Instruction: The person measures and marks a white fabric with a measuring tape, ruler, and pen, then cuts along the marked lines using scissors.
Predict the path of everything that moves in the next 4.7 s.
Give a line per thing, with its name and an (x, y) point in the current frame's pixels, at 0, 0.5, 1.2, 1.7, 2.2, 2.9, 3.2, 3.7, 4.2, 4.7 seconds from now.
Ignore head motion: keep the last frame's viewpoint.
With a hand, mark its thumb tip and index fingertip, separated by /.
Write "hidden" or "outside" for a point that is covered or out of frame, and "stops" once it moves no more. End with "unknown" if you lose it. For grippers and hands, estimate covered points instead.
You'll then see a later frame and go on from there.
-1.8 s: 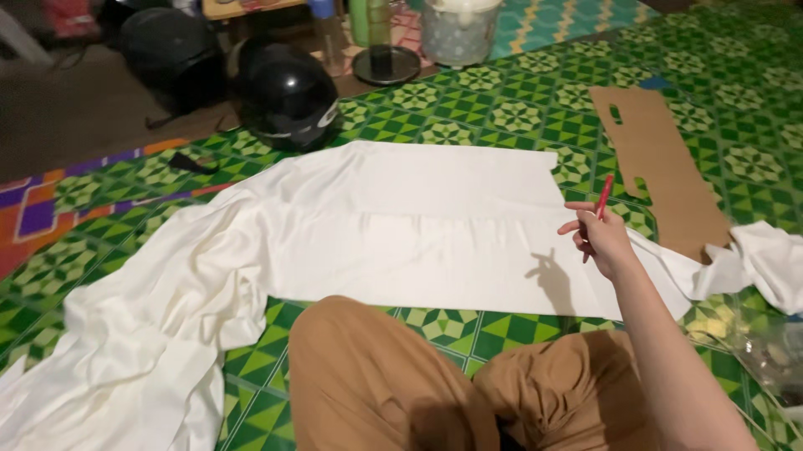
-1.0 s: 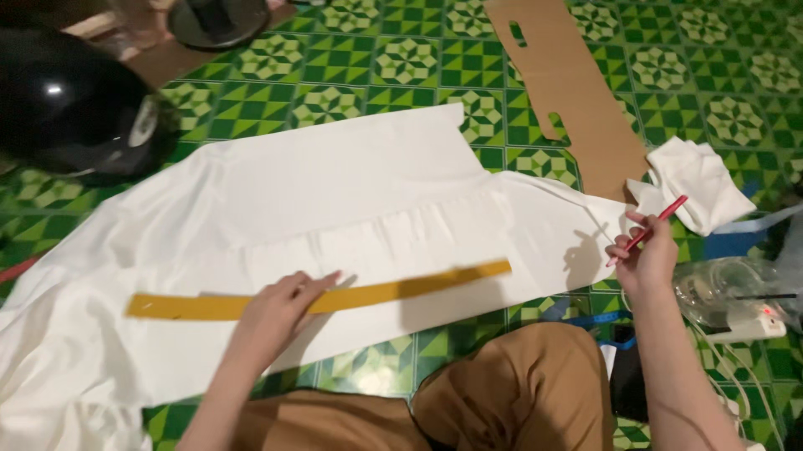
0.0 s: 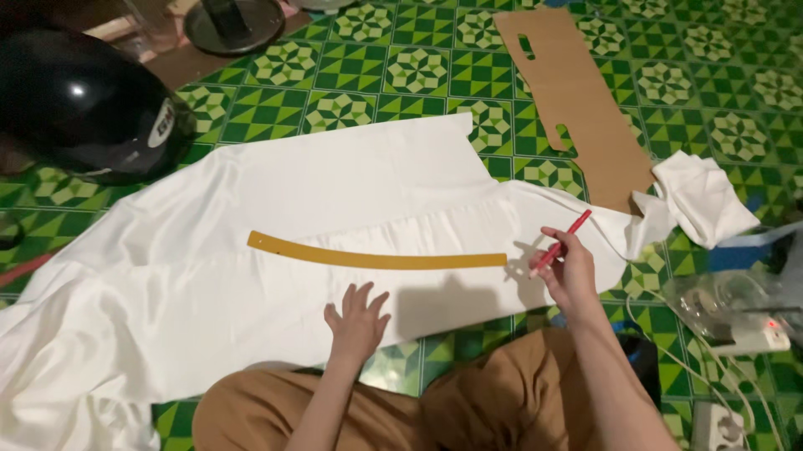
red marking pencil: (561, 242) (601, 257) (467, 214) (453, 230) (445, 230) (435, 230) (434, 231) (395, 238) (351, 221) (379, 231)
yellow curved ruler: (374, 262) (363, 263) (360, 249) stops
left hand: (384, 316)/(383, 295) (400, 312)/(398, 283) (398, 282)/(392, 255) (392, 275)/(386, 250) (396, 279)/(388, 256) (393, 274)/(387, 252) stops
right hand: (561, 234)/(544, 234) (592, 253)/(586, 253) (456, 216)/(456, 215) (441, 237)/(440, 233) (434, 234)/(435, 234) (425, 235)/(426, 233) (424, 236)/(426, 235) (400, 244)/(404, 238) (354, 227)/(359, 228) (370, 234)/(368, 235)

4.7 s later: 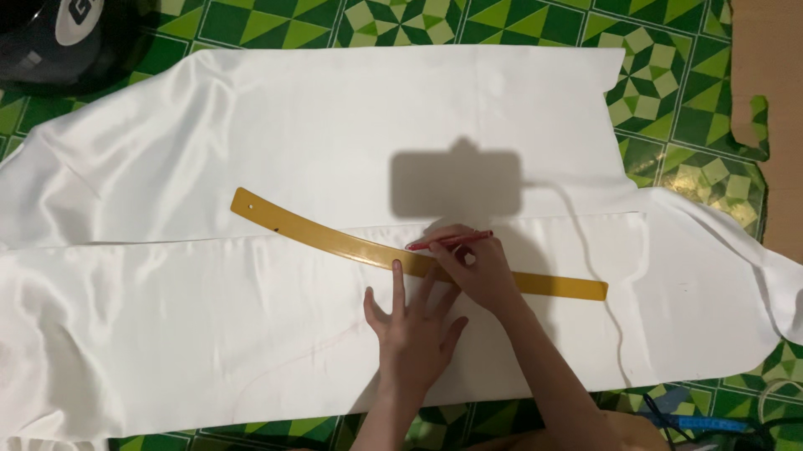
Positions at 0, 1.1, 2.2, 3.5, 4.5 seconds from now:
red marking pencil: (449, 242) (472, 247) (578, 253) (621, 244) (603, 242)
yellow curved ruler: (414, 264) (413, 263) (405, 261) (530, 286) (524, 284)
left hand: (464, 317)/(454, 282) (463, 319)/(455, 286) (461, 320)/(456, 283) (582, 339)/(574, 298) (565, 332)/(561, 293)
right hand: (436, 246)/(431, 243) (459, 254)/(456, 249) (558, 251)/(557, 254) (595, 238)/(594, 238) (580, 237)/(577, 237)

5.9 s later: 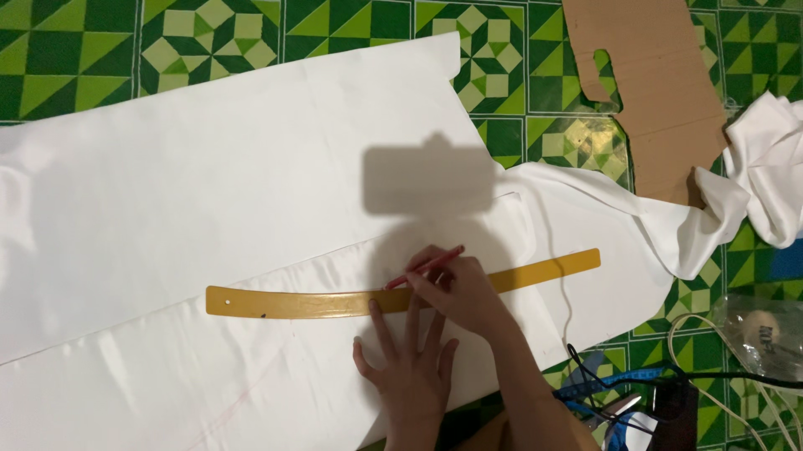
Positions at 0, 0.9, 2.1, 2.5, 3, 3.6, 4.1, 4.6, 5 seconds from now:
red marking pencil: (425, 267) (436, 260) (443, 261) (417, 271) (429, 267) (488, 253) (486, 254) (557, 239) (539, 244)
left hand: (450, 339)/(435, 305) (449, 339)/(436, 303) (449, 338)/(435, 303) (448, 337)/(433, 310) (447, 337)/(431, 305) (448, 332)/(436, 295) (454, 323)/(442, 288) (457, 321)/(447, 285) (454, 322)/(448, 284)
right hand: (415, 276)/(414, 269) (421, 268)/(424, 265) (424, 270)/(430, 270) (408, 278)/(412, 274) (414, 273)/(421, 273) (475, 258)/(479, 256) (475, 262)/(477, 258) (541, 245)/(542, 243) (527, 252)/(530, 250)

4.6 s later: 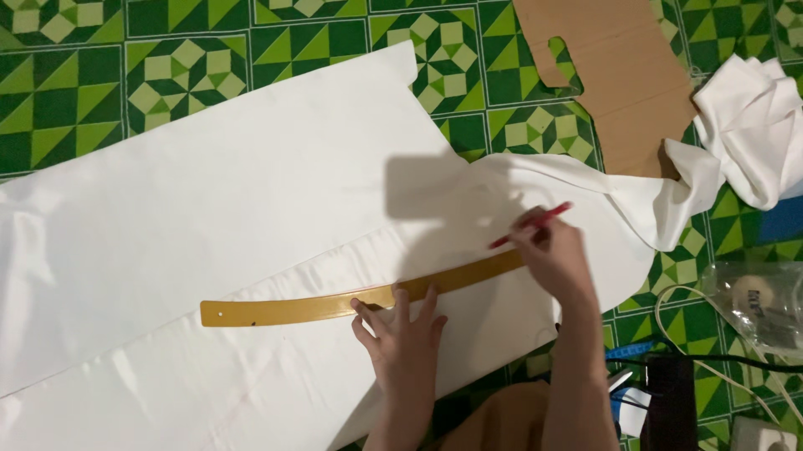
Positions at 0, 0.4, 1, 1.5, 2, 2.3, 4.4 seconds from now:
red marking pencil: (529, 225) (515, 232) (540, 225) (606, 209) (595, 216) (637, 257) (605, 358)
yellow curved ruler: (391, 296) (395, 294) (395, 292) (396, 293) (431, 316) (266, 448) outside
left hand: (441, 315)/(425, 281) (439, 316)/(427, 280) (438, 314)/(429, 273) (413, 317)/(424, 273) (381, 297)/(388, 268) (291, 360)/(253, 354) unknown
right hand: (515, 233)/(516, 231) (504, 241)/(508, 239) (530, 232)/(532, 229) (587, 206)/(592, 206) (585, 202)/(587, 208) (618, 246)/(627, 242) (606, 376)/(615, 370)

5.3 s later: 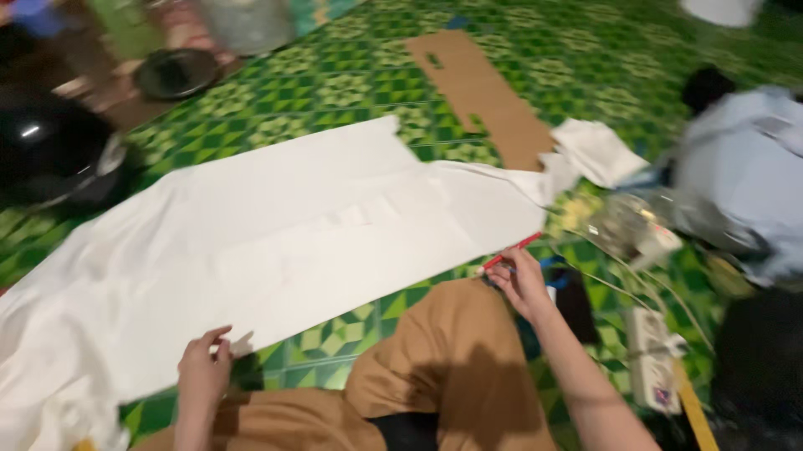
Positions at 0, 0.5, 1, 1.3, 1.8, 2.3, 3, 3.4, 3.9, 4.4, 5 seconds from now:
red marking pencil: (509, 253) (346, 259) (230, 332) (219, 351) (219, 353) (219, 351) (219, 348) (222, 337) (224, 336) (220, 340) (247, 316)
left hand: (228, 339)/(230, 327) (250, 351)/(249, 336) (146, 371)/(147, 368) (168, 376)/(164, 372) (170, 374)/(168, 371) (156, 374)/(167, 371) (155, 374)/(170, 363) (156, 369)/(170, 357) (160, 355)/(172, 349) (161, 354)/(172, 342) (167, 357)/(172, 340)
right hand: (508, 252)/(508, 256) (348, 257)/(344, 259) (232, 332)/(230, 329) (220, 353)/(220, 349) (222, 354)/(220, 351) (220, 355)/(219, 352) (220, 348)/(220, 345) (221, 343)/(222, 339) (221, 341)/(221, 337) (221, 343)/(221, 338) (241, 324)/(242, 318)

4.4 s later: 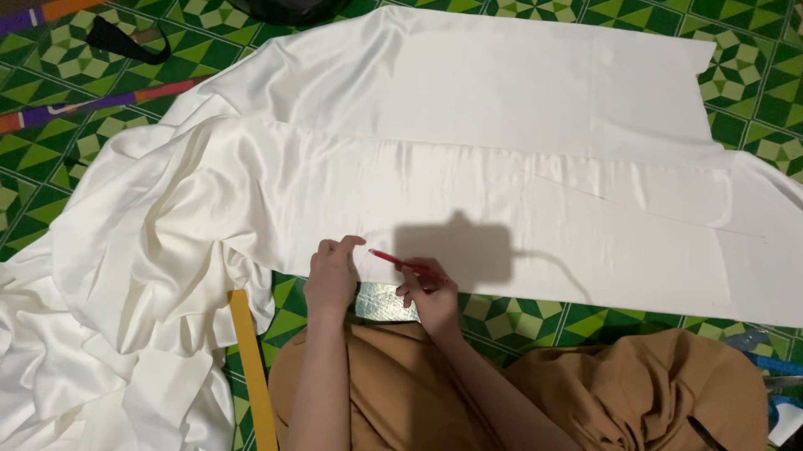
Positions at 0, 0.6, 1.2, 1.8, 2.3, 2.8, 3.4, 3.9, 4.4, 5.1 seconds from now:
red marking pencil: (409, 266) (446, 254) (434, 257) (435, 255) (448, 253) (457, 250) (495, 235) (510, 236) (516, 234) (529, 217)
left hand: (349, 254)/(360, 243) (353, 259)/(361, 241) (382, 273)/(376, 235) (381, 273)/(375, 232) (380, 273)/(375, 232) (381, 273)/(376, 233) (460, 249)/(430, 205) (470, 247)/(433, 200) (471, 247)/(434, 199) (479, 243)/(439, 195)
right hand: (409, 270)/(409, 262) (437, 261)/(439, 252) (431, 262)/(433, 254) (433, 260)/(436, 251) (446, 256)/(448, 248) (457, 251)/(460, 244) (492, 240)/(492, 232) (501, 240)/(504, 233) (505, 238)/(508, 229) (529, 220)/(528, 214)

